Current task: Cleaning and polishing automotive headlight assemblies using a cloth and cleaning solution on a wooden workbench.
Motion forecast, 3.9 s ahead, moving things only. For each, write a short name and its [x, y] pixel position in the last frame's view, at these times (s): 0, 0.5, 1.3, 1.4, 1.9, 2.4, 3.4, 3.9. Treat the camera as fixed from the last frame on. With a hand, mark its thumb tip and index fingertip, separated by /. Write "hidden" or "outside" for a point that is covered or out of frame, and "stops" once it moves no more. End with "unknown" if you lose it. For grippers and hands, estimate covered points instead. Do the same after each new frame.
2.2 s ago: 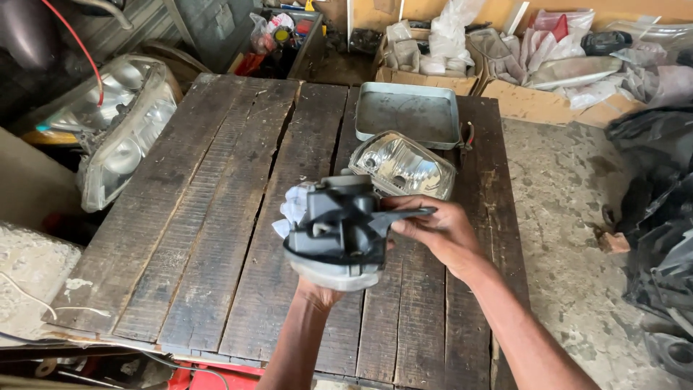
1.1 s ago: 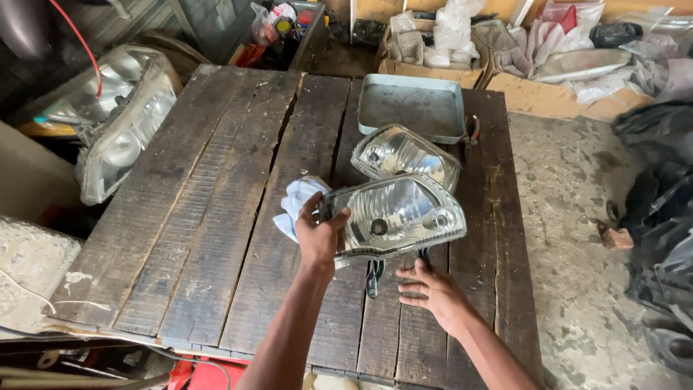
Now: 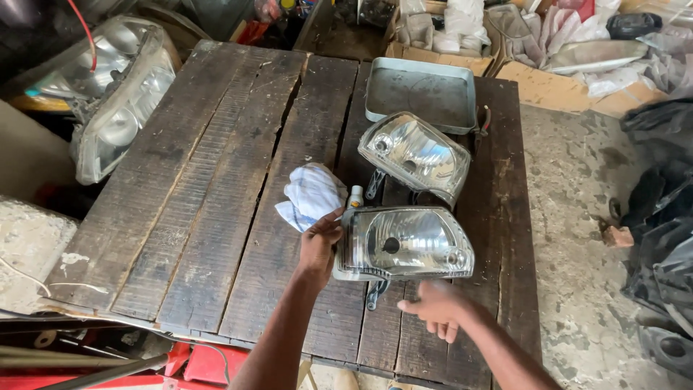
clear headlight assembly with black brackets: [403, 244] [393, 232] [482, 319] stops
white cloth with blue stripes: [312, 195] [312, 195] [319, 192] [316, 186] [336, 227] [383, 208] [390, 221] [427, 212]
left hand: [342, 234]/[345, 211] [334, 214]/[331, 206] [309, 191]/[302, 185] [308, 180]/[310, 185] [331, 167]/[337, 174] [272, 151]/[285, 153] [337, 144]/[361, 131] [319, 158]/[310, 171]
right hand: [402, 306]/[426, 305] [416, 228]/[415, 237] [399, 253]/[395, 259] [396, 253]/[392, 260] [399, 184]/[366, 196] [458, 193]/[457, 184] [381, 226]/[375, 192] [465, 169]/[439, 159]

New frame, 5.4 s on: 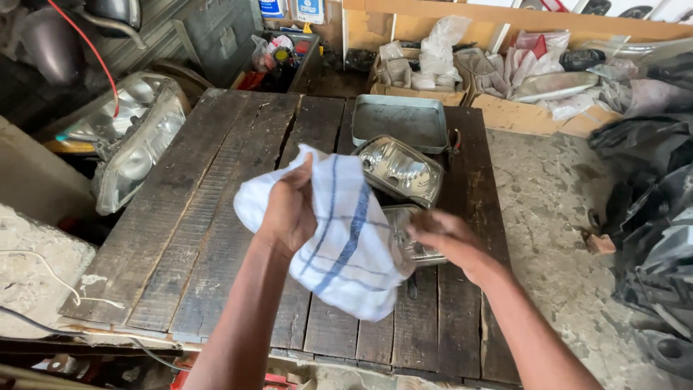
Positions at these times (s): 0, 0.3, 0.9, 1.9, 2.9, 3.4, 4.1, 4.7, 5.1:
clear headlight assembly with black brackets: [409, 238] [409, 238] [409, 238] [409, 238] [409, 238] [409, 238] [409, 238] [409, 238] [372, 210]
white cloth with blue stripes: [336, 230] [351, 255] [367, 254] [385, 266] [379, 265] [384, 276] [385, 274] [395, 276] [426, 289]
left hand: [312, 163]/[330, 157] [341, 159]/[358, 175] [306, 155]/[292, 158] [369, 202]/[379, 215] [342, 193]/[348, 203] [365, 203]/[370, 212] [371, 205]/[376, 217] [343, 212]/[338, 217] [324, 218]/[337, 235]
right hand: [403, 236]/[406, 225] [390, 242]/[384, 234] [406, 252]/[413, 247] [404, 210]/[400, 209] [397, 215]/[402, 222] [406, 226]/[407, 223] [396, 238]/[398, 229] [433, 229]/[428, 227] [441, 216]/[447, 215]

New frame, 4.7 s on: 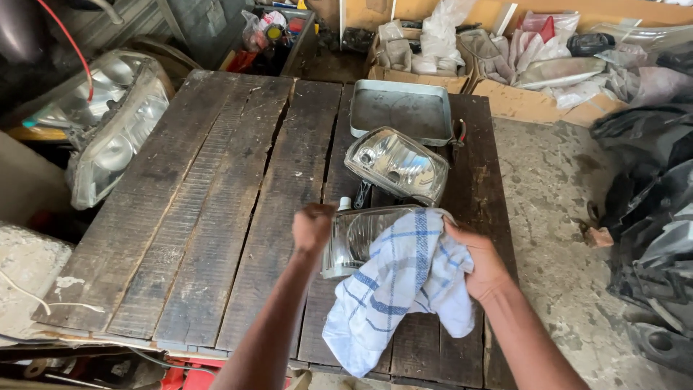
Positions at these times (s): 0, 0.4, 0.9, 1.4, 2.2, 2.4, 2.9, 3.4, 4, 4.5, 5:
clear headlight assembly with black brackets: [366, 238] [383, 242] [371, 238] [366, 249] [372, 250] [377, 246] [372, 242] [372, 246] [376, 249] [380, 246] [366, 247]
white cloth with blue stripes: [398, 282] [431, 294] [405, 294] [411, 289] [416, 291] [421, 293] [416, 292] [415, 293] [425, 295] [425, 308] [432, 263]
left hand: [341, 209]/[336, 214] [321, 216]/[335, 233] [310, 218]/[326, 232] [321, 217]/[330, 235] [326, 218]/[332, 237] [314, 227]/[317, 243] [311, 223]/[319, 240] [314, 222]/[323, 240] [317, 221]/[328, 240] [314, 224]/[320, 236] [326, 217]/[335, 234]
right hand: [441, 232]/[434, 228] [449, 217]/[455, 215] [388, 217]/[393, 206] [375, 227]/[373, 214] [387, 233]/[383, 224] [426, 221]/[426, 215] [421, 214]/[421, 215] [409, 216]/[410, 210] [425, 225]/[426, 222] [444, 245]/[442, 253] [367, 232]/[361, 215]

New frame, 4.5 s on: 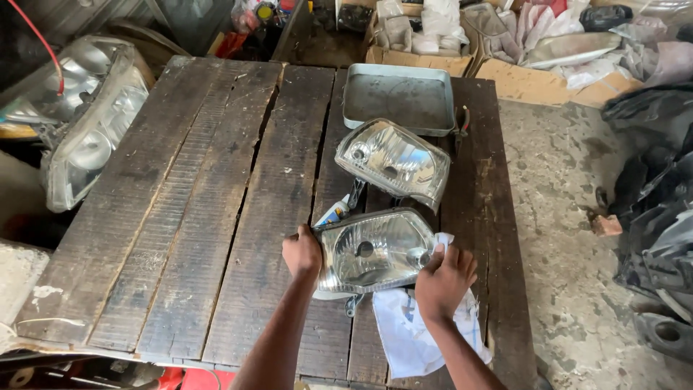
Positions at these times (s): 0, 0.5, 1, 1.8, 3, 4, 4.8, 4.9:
clear headlight assembly with black brackets: [374, 251] [359, 251] [353, 257] [367, 249] [357, 263] [357, 259] [363, 250] [364, 249]
white cloth with blue stripes: [422, 320] [429, 276] [426, 273] [444, 282] [434, 293] [432, 305] [423, 297] [418, 307]
left hand: [302, 229]/[309, 241] [315, 221]/[326, 238] [310, 229]/[323, 246] [310, 223]/[323, 236] [379, 198]/[370, 206] [338, 204]/[331, 226] [344, 197]/[336, 229] [349, 200]/[338, 227]
right hand: [443, 251]/[440, 259] [358, 240]/[351, 223] [356, 236]/[347, 221] [405, 221]/[411, 205] [398, 220]/[399, 209] [385, 257]/[387, 254] [367, 274]/[354, 243] [354, 301]/[343, 271]

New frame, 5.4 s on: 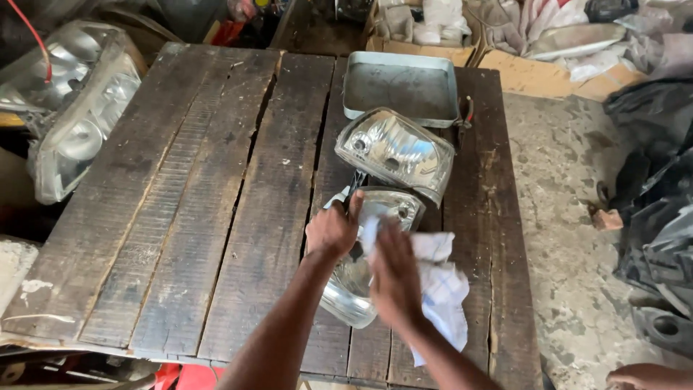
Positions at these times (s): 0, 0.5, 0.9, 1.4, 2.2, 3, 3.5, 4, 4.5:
white cloth with blue stripes: [433, 284] [435, 274] [435, 292] [434, 300] [434, 280] [436, 278] [438, 274] [432, 270] [439, 265]
left hand: [366, 192]/[347, 220] [365, 193]/[346, 220] [346, 190]/[338, 221] [339, 191]/[338, 234] [363, 192]/[347, 220] [368, 190]/[357, 204] [353, 197]/[355, 200] [354, 205]/[356, 211] [344, 209]/[351, 217]
right hand: [377, 259]/[372, 226] [405, 201]/[408, 194] [395, 234]/[396, 237] [390, 255]/[392, 249] [382, 241]/[377, 229] [376, 257]/[364, 231] [375, 242]/[366, 222] [361, 256]/[347, 245] [411, 210]/[416, 204]

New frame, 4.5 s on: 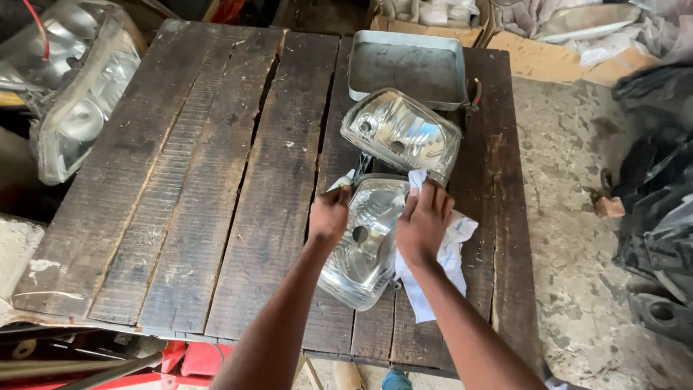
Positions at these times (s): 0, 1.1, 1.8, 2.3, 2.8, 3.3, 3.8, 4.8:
clear headlight assembly with black brackets: [366, 241] [373, 240] [370, 234] [375, 223] [374, 233] [376, 224] [376, 217] [368, 228]
white cloth with blue stripes: [442, 247] [455, 247] [457, 246] [454, 267] [472, 260] [464, 285] [451, 274] [454, 259]
left hand: [347, 191]/[353, 200] [344, 206]/[325, 227] [349, 205]/[337, 238] [348, 204]/[344, 228] [352, 204]/[344, 233] [351, 198]/[331, 218] [354, 202]/[341, 226] [359, 210]/[346, 232]
right hand: [415, 193]/[420, 187] [406, 232]/[414, 219] [395, 245]/[398, 211] [381, 286]/[359, 264] [409, 271]/[411, 249] [391, 295]/[381, 269] [364, 278]/[360, 254] [394, 221]/[406, 203]

